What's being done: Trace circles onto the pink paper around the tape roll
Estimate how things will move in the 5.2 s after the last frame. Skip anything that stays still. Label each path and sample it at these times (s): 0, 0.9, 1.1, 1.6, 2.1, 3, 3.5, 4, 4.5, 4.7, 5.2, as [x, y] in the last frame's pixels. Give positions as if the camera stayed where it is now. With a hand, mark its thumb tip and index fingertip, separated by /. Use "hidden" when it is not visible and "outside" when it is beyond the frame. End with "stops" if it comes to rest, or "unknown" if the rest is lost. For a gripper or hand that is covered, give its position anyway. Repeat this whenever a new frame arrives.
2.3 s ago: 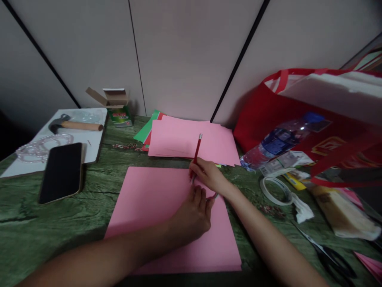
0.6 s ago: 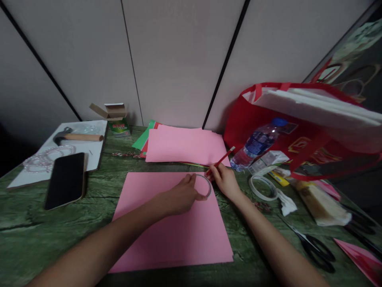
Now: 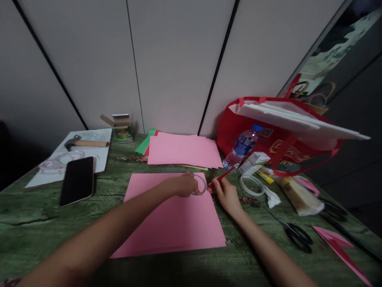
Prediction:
red pencil: [223, 176] [190, 210] [190, 211] [212, 225] [221, 215] [227, 230] [219, 230] [225, 217] [222, 185] stops
thin grey tape roll: [198, 184] [198, 184] [198, 184] [198, 184] [198, 184] [196, 182] [179, 194] [192, 210] [196, 214] [195, 211] [197, 211]
left hand: [186, 188]/[200, 196] [188, 187]/[199, 194] [187, 186]/[198, 195] [183, 185]/[201, 194] [186, 187]/[197, 190] [188, 188]/[190, 189] [170, 207]/[175, 209] [180, 226]/[188, 226] [190, 231]/[191, 233] [188, 226]/[193, 227] [189, 229]/[194, 228]
right hand: [213, 179]/[212, 183] [192, 204]/[182, 193] [193, 204]/[182, 192] [204, 214]/[194, 208] [214, 208]/[206, 201] [214, 253]/[215, 217] [204, 239]/[208, 217] [215, 211]/[216, 206] [215, 183]/[208, 185] [217, 184]/[212, 185] [217, 183]/[213, 187]

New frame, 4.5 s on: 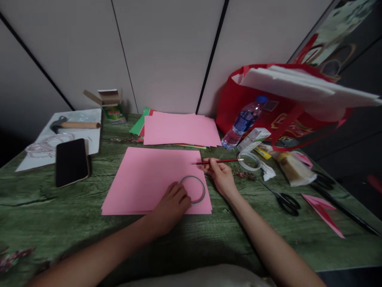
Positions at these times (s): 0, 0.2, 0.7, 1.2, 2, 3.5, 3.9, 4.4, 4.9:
red pencil: [218, 162] [218, 163] [217, 163] [218, 163] [216, 163] [182, 157] [192, 154] [207, 161] [222, 181]
left hand: [187, 204]/[188, 206] [185, 200]/[190, 201] [186, 203]/[191, 202] [186, 203]/[190, 204] [196, 204]/[205, 197] [195, 204]/[204, 197] [193, 205]/[202, 198] [196, 202]/[199, 199] [184, 201]/[203, 201]
right hand: [212, 160]/[205, 163] [214, 160]/[208, 163] [214, 160]/[209, 164] [214, 160]/[209, 165] [210, 163]/[209, 164] [177, 165]/[178, 166] [186, 160]/[187, 162] [201, 164]/[203, 167] [213, 183]/[213, 186]

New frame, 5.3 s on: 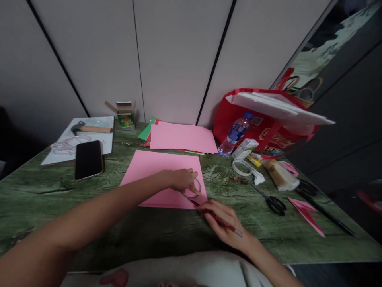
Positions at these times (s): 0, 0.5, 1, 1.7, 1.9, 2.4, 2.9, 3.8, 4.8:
red pencil: [217, 218] [186, 214] [187, 219] [220, 225] [222, 224] [223, 212] [202, 157] [174, 165] [187, 157]
thin grey tape roll: [191, 187] [191, 187] [191, 187] [191, 187] [191, 187] [191, 187] [191, 187] [191, 187] [168, 183]
left hand: [186, 189]/[197, 196] [186, 193]/[197, 197] [185, 190]/[196, 197] [194, 192]/[195, 197] [197, 193]/[196, 196] [197, 193]/[196, 196] [191, 198]/[195, 199] [205, 237]/[198, 198] [158, 191]/[160, 196]
right hand: [207, 216]/[199, 212] [180, 208]/[181, 210] [183, 211]/[183, 214] [213, 219]/[205, 219] [216, 217]/[208, 218] [217, 208]/[209, 205] [199, 158]/[197, 160] [172, 167]/[178, 171] [185, 153]/[185, 159]

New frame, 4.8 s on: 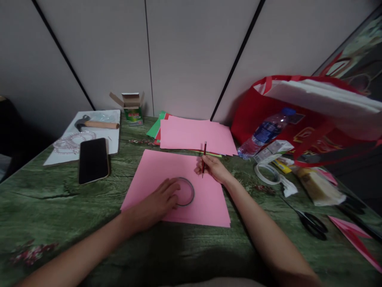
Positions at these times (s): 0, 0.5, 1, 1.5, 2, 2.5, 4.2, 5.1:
red pencil: [204, 159] [203, 160] [204, 160] [196, 158] [173, 162] [181, 160] [217, 196] [212, 235]
left hand: [171, 202]/[174, 208] [173, 207]/[169, 208] [175, 206]/[186, 200] [173, 205]/[189, 203] [174, 207]/[189, 203] [173, 206]/[188, 203] [182, 205]/[184, 210] [175, 203]/[181, 208]
right hand: [202, 156]/[200, 161] [201, 157]/[202, 163] [201, 157]/[202, 163] [191, 157]/[193, 160] [166, 169]/[169, 165] [173, 165]/[177, 163] [199, 192]/[203, 194] [196, 223]/[195, 226]

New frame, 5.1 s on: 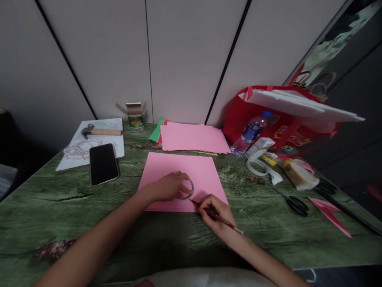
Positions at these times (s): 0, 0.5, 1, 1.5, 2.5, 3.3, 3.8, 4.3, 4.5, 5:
red pencil: [216, 217] [198, 224] [216, 221] [208, 154] [157, 172] [209, 183] [201, 208] [194, 202] [182, 206] [198, 192]
thin grey tape roll: [184, 188] [184, 188] [184, 188] [184, 188] [184, 188] [184, 188] [189, 187] [181, 183] [170, 187] [171, 187]
thin stack of pink paper: [181, 181] [181, 181] [181, 181] [181, 181] [181, 181] [181, 181] [187, 183] [194, 181] stops
left hand: [182, 195]/[187, 199] [183, 195]/[187, 199] [182, 195]/[187, 198] [185, 192]/[188, 197] [180, 195]/[188, 190] [165, 182]/[170, 174] [155, 177]/[149, 174] [156, 181]/[159, 172] [152, 180]/[160, 171] [162, 191]/[163, 170]
right hand: [202, 209]/[202, 211] [186, 217]/[181, 217] [202, 214]/[199, 215] [198, 161]/[200, 159] [160, 180]/[163, 180] [203, 180]/[200, 177] [194, 205]/[194, 204] [191, 197]/[187, 204] [178, 200]/[174, 205] [195, 191]/[193, 188]

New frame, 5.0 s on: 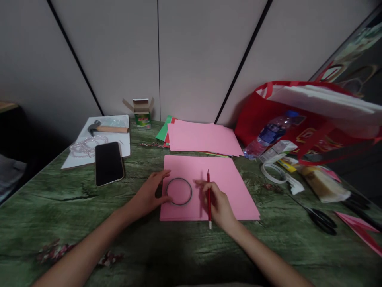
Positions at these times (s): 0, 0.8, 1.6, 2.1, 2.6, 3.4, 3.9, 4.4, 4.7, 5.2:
red pencil: [209, 199] [218, 168] [188, 160] [175, 162] [186, 160] [209, 173] [217, 207] [203, 235] [217, 230] [217, 234]
left hand: [170, 196]/[171, 173] [179, 203]/[189, 192] [184, 206]/[193, 200] [183, 207]/[193, 200] [184, 205]/[194, 200] [182, 202]/[188, 207] [174, 200]/[184, 207] [175, 199]/[188, 202] [175, 197]/[190, 201] [174, 199]/[188, 194]
right hand: [205, 198]/[203, 195] [206, 165]/[199, 166] [178, 160]/[180, 168] [168, 165]/[170, 172] [179, 162]/[182, 172] [199, 173]/[196, 180] [203, 207]/[197, 210] [193, 232]/[183, 227] [205, 227]/[195, 224] [205, 230]/[198, 226]

